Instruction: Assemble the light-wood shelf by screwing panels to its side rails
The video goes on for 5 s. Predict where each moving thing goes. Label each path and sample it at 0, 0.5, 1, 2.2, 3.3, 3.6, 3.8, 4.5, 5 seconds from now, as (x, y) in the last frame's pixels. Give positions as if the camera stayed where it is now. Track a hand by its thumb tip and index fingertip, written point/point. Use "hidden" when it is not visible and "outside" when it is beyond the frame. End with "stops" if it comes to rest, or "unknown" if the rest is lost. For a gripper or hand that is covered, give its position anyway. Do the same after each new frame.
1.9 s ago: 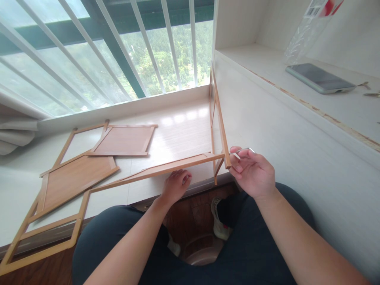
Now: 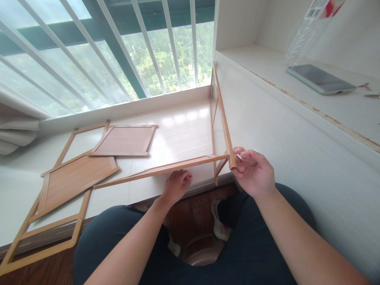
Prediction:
small metal hex key: (247, 154) (248, 153) (249, 152) (252, 155) (250, 154) (244, 154) (236, 152) (224, 153) (226, 154)
light-wood side rail frame: (221, 123) (222, 123) (222, 123) (222, 123) (222, 123) (220, 123) (216, 124) (210, 125) (211, 125)
light-wood shelf panel: (168, 169) (169, 168) (169, 168) (170, 168) (170, 168) (166, 168) (162, 166) (156, 166) (157, 166)
right hand: (249, 151)/(244, 156) (250, 151)/(248, 161) (250, 150)/(249, 151) (264, 153)/(252, 158) (260, 149)/(250, 157) (255, 148)/(243, 155) (246, 150)/(233, 156) (243, 160)/(240, 160) (241, 156)/(238, 151)

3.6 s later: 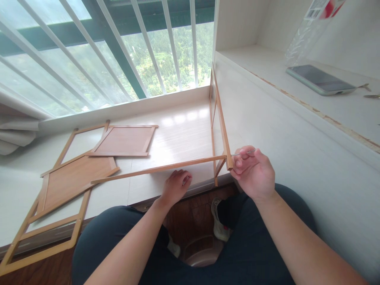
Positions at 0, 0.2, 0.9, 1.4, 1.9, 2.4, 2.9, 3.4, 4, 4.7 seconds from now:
small metal hex key: (243, 155) (236, 153) (224, 154) (226, 154) (222, 155) (218, 159) stops
light-wood side rail frame: (220, 123) (216, 124) (209, 125) (211, 125) (208, 126) stops
light-wood shelf panel: (166, 169) (162, 166) (156, 166) stops
right hand: (255, 149)/(243, 156) (246, 150)/(233, 157) (243, 161)/(240, 160) (241, 156)/(237, 152) (237, 158)/(235, 157) (232, 161)/(229, 163) (232, 162)/(228, 161) (232, 161)/(226, 157) (229, 162)/(224, 152) (226, 161)/(223, 156)

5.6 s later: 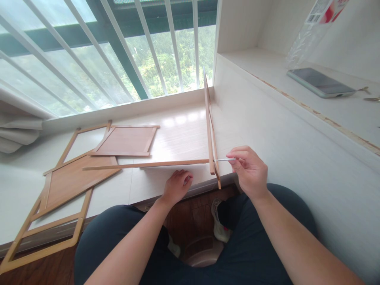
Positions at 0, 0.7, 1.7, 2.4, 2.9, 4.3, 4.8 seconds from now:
right hand: (229, 160)/(226, 159) (231, 160)/(226, 160) (231, 160)/(228, 163) (234, 159)/(232, 170) (235, 159)/(233, 173) (236, 166)/(231, 166) (236, 162)/(230, 164)

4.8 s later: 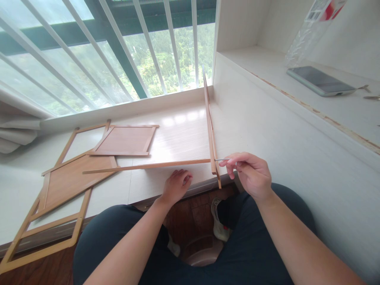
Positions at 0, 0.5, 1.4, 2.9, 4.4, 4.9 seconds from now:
light-wood side rail frame: (211, 129) (211, 129) (211, 129) (211, 129) (191, 133) (193, 128)
light-wood shelf panel: (159, 165) (159, 165) (160, 165) (160, 165) (149, 164) (158, 162)
left hand: (190, 178)/(191, 180) (189, 178)/(191, 180) (189, 178)/(191, 180) (189, 178)/(190, 180) (187, 172)/(189, 172) (182, 172)/(185, 173)
right hand: (236, 162)/(230, 164) (235, 164)/(229, 164) (234, 166)/(228, 164) (230, 168)/(228, 163) (187, 183)/(186, 178) (193, 173)/(197, 177)

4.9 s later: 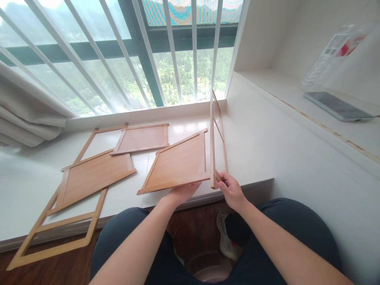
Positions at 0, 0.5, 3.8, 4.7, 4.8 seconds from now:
light-wood side rail frame: (217, 138) (235, 137) hidden (223, 134) (224, 133)
light-wood shelf panel: (177, 166) (187, 156) hidden (178, 154) (177, 153)
left hand: (201, 178)/(202, 180) (191, 174)/(193, 173) unknown
right hand: (217, 180)/(217, 185) (235, 170)/(229, 175) unknown

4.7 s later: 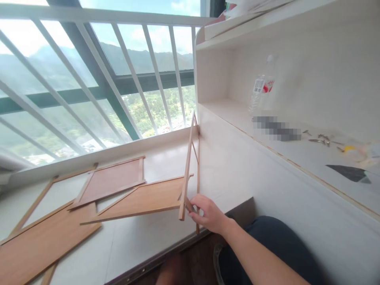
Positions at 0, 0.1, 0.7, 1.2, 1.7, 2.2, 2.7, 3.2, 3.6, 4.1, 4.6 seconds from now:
small metal hex key: hidden hidden (147, 238) (166, 174) (166, 159) (162, 162) (168, 176) (173, 182) (171, 185) (191, 182) (212, 194)
light-wood side rail frame: (192, 169) (193, 168) (191, 179) (203, 171) (210, 167) (204, 165) (195, 172) (187, 166) stops
light-wood shelf panel: (148, 199) (147, 199) (148, 204) (143, 198) (157, 216) (152, 217) (145, 217) (138, 218) (131, 222) (125, 228) (133, 216)
right hand: (188, 213)/(194, 212) (190, 214)/(193, 213) (190, 218)/(190, 218) (195, 211)/(199, 213) (199, 207)/(201, 206) (195, 206)/(198, 204) (194, 212)/(197, 210) (201, 199)/(199, 191) (177, 187)/(165, 182) (186, 181)/(180, 183) (206, 195)/(208, 196)

